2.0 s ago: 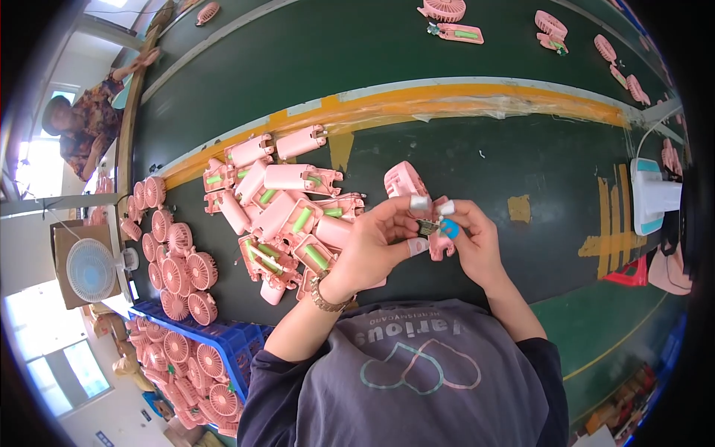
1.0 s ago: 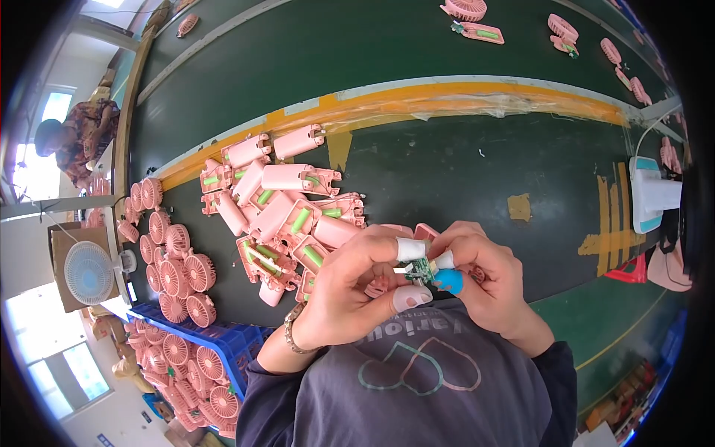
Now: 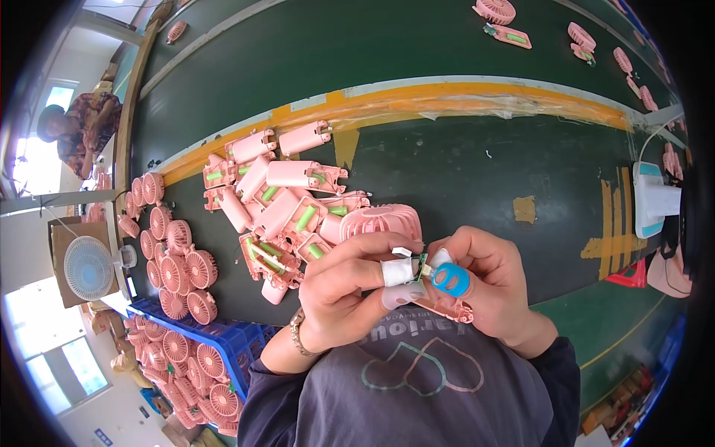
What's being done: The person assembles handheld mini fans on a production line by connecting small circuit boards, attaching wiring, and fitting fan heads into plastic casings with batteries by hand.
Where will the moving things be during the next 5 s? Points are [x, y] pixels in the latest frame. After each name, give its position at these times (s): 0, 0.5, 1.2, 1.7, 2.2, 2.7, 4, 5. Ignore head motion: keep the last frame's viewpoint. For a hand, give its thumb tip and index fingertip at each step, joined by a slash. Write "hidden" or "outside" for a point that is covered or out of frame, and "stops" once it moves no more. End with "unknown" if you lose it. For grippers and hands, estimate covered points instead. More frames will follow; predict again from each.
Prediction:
pink fan head with circuit board: [380, 222] [370, 227] [326, 33] stops
pink casing with battery: [442, 306] [428, 302] [397, 26] stops
pink fan head with circuit board: [179, 235] [179, 235] [179, 235] [185, 224] [442, 194] [424, 235] [419, 266] [398, 228]
pink casing with battery: hidden hidden [388, 195] [437, 217] [497, 211] [525, 217] [469, 252] [496, 218]
left hand: [409, 290]/[403, 268] [391, 273]/[401, 259] [232, 174]/[223, 161] [200, 228]/[170, 212] [432, 228]/[453, 224] [440, 211]/[447, 198] [400, 290]/[412, 233] [393, 274]/[390, 257]
right hand: [442, 274]/[437, 276] [423, 258]/[419, 257] [381, 208]/[371, 187] [431, 230]/[439, 228] [515, 233]/[502, 224] [517, 234]/[515, 217] [444, 271]/[444, 261] [430, 280]/[427, 266]

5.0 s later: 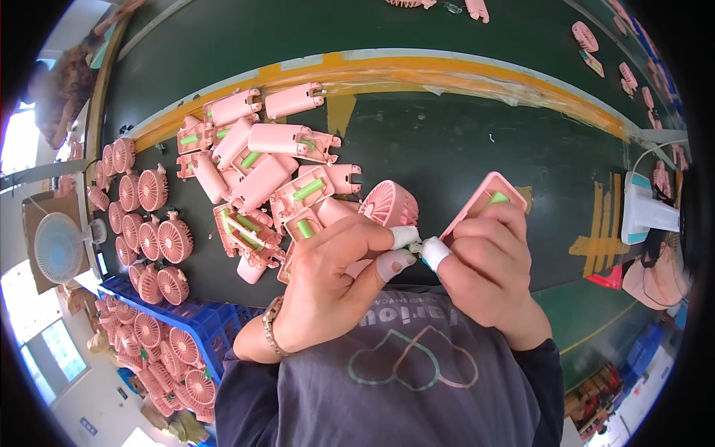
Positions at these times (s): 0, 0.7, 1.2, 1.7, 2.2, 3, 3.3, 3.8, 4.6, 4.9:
pink fan head with circuit board: [389, 207] [377, 218] [387, 206] outside stops
pink casing with battery: [489, 205] [466, 185] [439, 186] [384, 10] [407, 3] stops
pink fan head with circuit board: [153, 189] [153, 189] [153, 189] [153, 189] [150, 194] [273, 183] [319, 255] [351, 206] [369, 192] [382, 194]
pink casing with battery: hidden hidden hidden hidden hidden [348, 119] [421, 156] [448, 169] [443, 270] [446, 271]
left hand: [395, 261]/[394, 241] [363, 264]/[369, 256] [358, 238]/[362, 238] [328, 49]/[339, 35] [171, 150]/[168, 149] [240, 179]/[215, 123] [301, 263]/[289, 201] [350, 240]/[341, 217] [389, 227]/[394, 200] [405, 235]/[410, 214]
right hand: [436, 269]/[437, 255] [419, 250]/[433, 251] [416, 225]/[422, 222] [356, 111]/[348, 84] [337, 121]/[325, 93] [363, 130]/[361, 105] [415, 165]/[426, 145] [438, 207]/[422, 193] [455, 243]/[437, 230] [450, 240]/[442, 230]

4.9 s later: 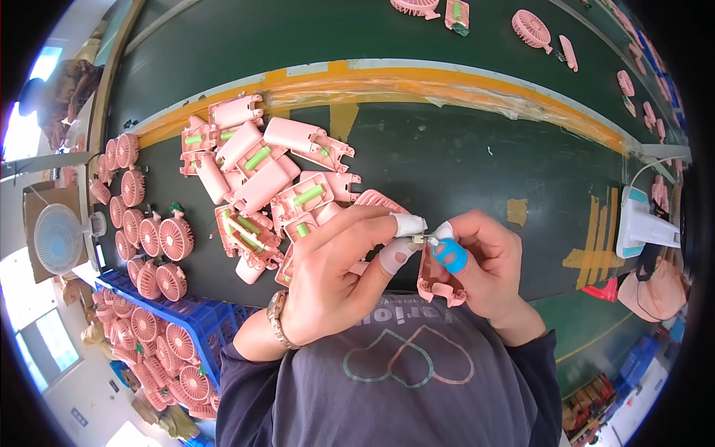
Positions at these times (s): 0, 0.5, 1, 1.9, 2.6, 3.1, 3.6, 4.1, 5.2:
pink fan head with circuit board: [378, 208] [400, 222] [382, 232] [365, 221] [319, 1] stops
pink casing with battery: [439, 279] [432, 276] [444, 263] [413, 286] outside stops
pile of pink battery casings: [266, 182] [266, 182] [266, 182] [266, 182] [266, 182] [292, 183] [334, 157] stops
left hand: [399, 246]/[404, 226] [384, 256]/[391, 242] [373, 268]/[380, 259] [354, 256]/[367, 245] [261, 162]/[256, 132] [282, 142]/[262, 119] [253, 117]/[240, 97] [253, 252]/[229, 240] [210, 227]/[200, 225]
right hand: [442, 251]/[435, 241] [434, 248]/[441, 246] [435, 264]/[440, 263] [398, 254]/[403, 247] [454, 257]/[468, 224] [320, 287]/[301, 265] [408, 241]/[408, 215] [411, 248]/[410, 218] [549, 191]/[546, 179]

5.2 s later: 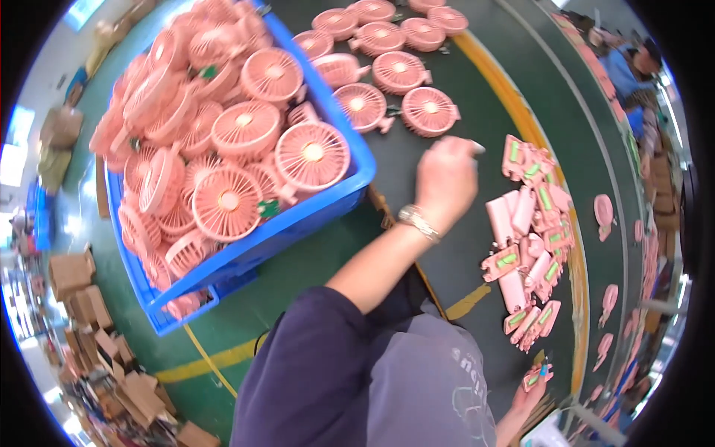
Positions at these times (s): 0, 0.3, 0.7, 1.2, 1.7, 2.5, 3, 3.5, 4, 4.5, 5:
pink fan head with circuit board: [428, 111] [393, 90] [426, 102] [466, 120] [597, 297] [600, 323] [601, 340] [604, 334] [606, 329] [609, 324] [618, 275]
pink casing with battery: [535, 378] [546, 365] [548, 375] [550, 386] [579, 383] [609, 347] [630, 341] [622, 345] [617, 360] [614, 357] [608, 325]
left hand: [472, 163]/[476, 153] [435, 119]/[430, 104] [444, 112]/[455, 104] [496, 105]/[499, 91] [590, 269]/[593, 267] [568, 333]/[576, 327] [568, 334]/[584, 328] [557, 334]/[566, 326] [560, 341]/[574, 335] [556, 340]/[569, 336] [564, 313]/[574, 310]
right hand: [545, 371]/[546, 365] [532, 363]/[541, 356] [522, 360]/[533, 356] [527, 358]/[539, 356] [550, 367]/[545, 364] [566, 349]/[566, 344] [571, 348]/[577, 346] [559, 347]/[569, 343] [566, 354]/[565, 352] [561, 351]/[563, 349] [567, 322]/[568, 322]

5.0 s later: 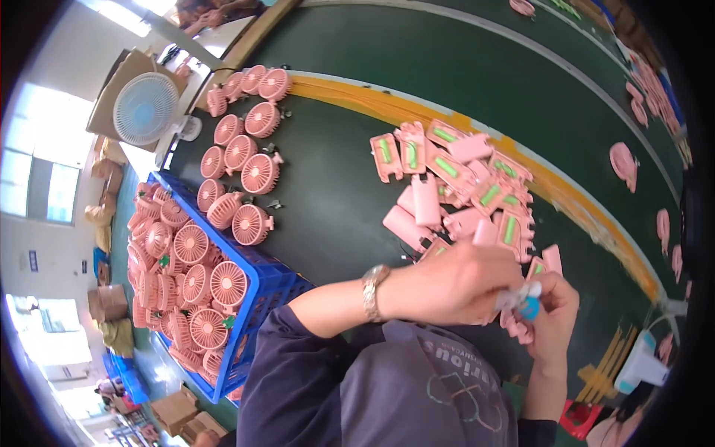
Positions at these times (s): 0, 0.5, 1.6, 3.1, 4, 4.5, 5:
pink fan head with circuit board: [588, 182] [589, 123] [628, 199] stops
pink casing with battery: [516, 324] [585, 152] [609, 188] stops
pink fan head with circuit board: [274, 84] [274, 84] [438, 186] hidden [490, 266] [434, 261] [434, 243]
pink casing with battery: hidden hidden [562, 299] [559, 331] [535, 314] [514, 299] hidden
left hand: [495, 296]/[510, 286] [291, 114]/[292, 111] [386, 145]/[386, 119] [537, 320]/[556, 308] [532, 333]/[541, 315] [486, 272]/[491, 257] [447, 240]/[445, 233]
right hand: [523, 295]/[529, 291] [593, 154]/[594, 148] [557, 316]/[570, 302] [583, 309]/[578, 324] [560, 318]/[558, 313] [524, 266]/[523, 268] [518, 246]/[522, 235]

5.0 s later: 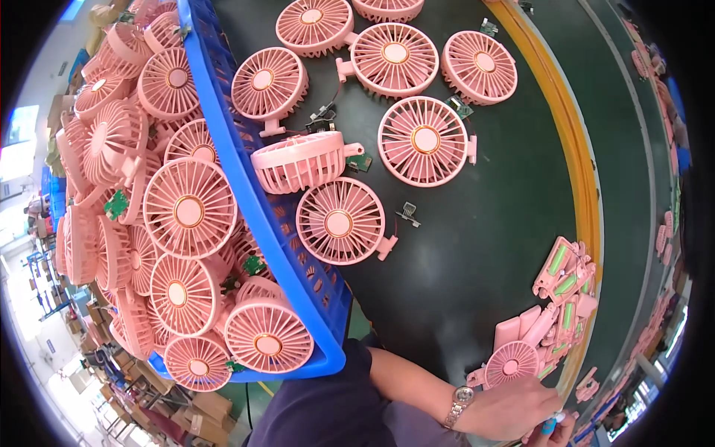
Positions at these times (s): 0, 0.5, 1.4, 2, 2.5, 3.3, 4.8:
pink fan head with circuit board: [512, 365] [509, 365] [571, 435] hidden [608, 388] [618, 311] [640, 376]
pink casing with battery: hidden hidden outside outside outside hidden [632, 380]
pink fan head with circuit board: [423, 141] [423, 141] [423, 141] [423, 141] [423, 141] [419, 129] [551, 397]
left hand: [541, 418]/[543, 409] [551, 414]/[546, 408] [524, 435]/[536, 431] outside outside [419, 174]/[442, 100] [534, 415]/[588, 393]
right hand: [550, 419]/[556, 413] [556, 411]/[556, 408] [528, 439]/[534, 435] outside outside/[515, 444] [599, 317]/[603, 312] [554, 418]/[578, 375]

